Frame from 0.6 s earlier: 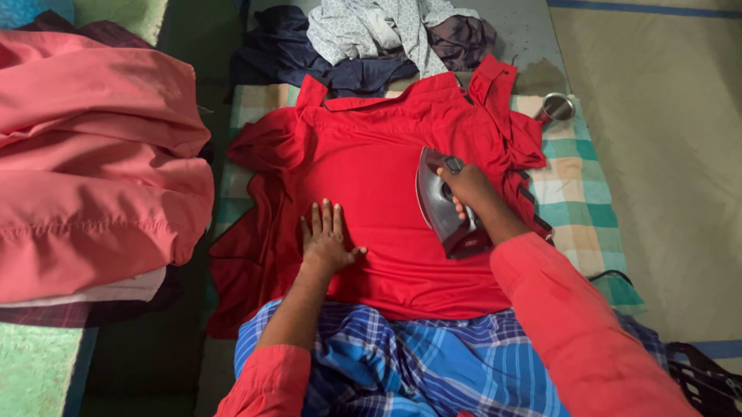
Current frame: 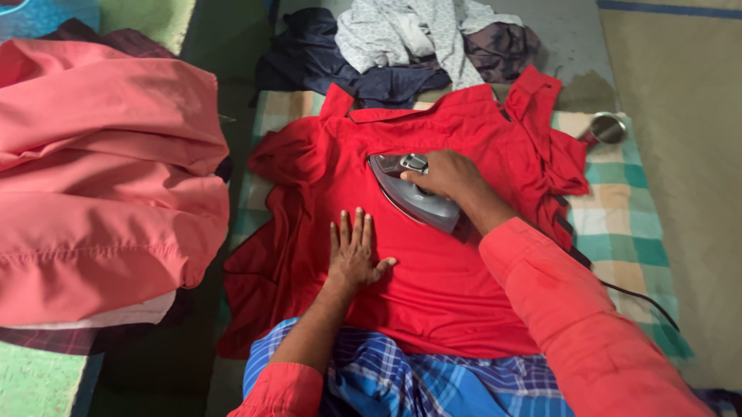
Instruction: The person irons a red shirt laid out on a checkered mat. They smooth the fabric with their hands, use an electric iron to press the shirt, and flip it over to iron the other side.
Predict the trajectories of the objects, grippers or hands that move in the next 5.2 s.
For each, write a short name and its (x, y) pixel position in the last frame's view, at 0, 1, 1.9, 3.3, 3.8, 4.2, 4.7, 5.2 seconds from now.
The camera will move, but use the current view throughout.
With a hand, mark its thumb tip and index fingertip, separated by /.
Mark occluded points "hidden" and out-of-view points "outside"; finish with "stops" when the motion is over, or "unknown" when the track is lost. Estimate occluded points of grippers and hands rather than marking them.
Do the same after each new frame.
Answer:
dark grey electric iron: (417, 193) (457, 244) (478, 202) (664, 192) (626, 223) (625, 222) (636, 235) (636, 235)
left hand: (396, 260)/(365, 215) (378, 257)/(354, 215) (385, 291)/(360, 230) (380, 289)/(359, 229) (383, 288)/(360, 229) (385, 289)/(360, 229) (382, 265)/(360, 227) (408, 126)/(410, 107)
right hand: (405, 177)/(430, 177) (450, 242)/(458, 226) (469, 181)/(492, 181) (642, 211)/(657, 214) (601, 241)/(607, 243) (587, 255)/(618, 252) (464, 302)/(476, 273) (450, 320)/(442, 266)

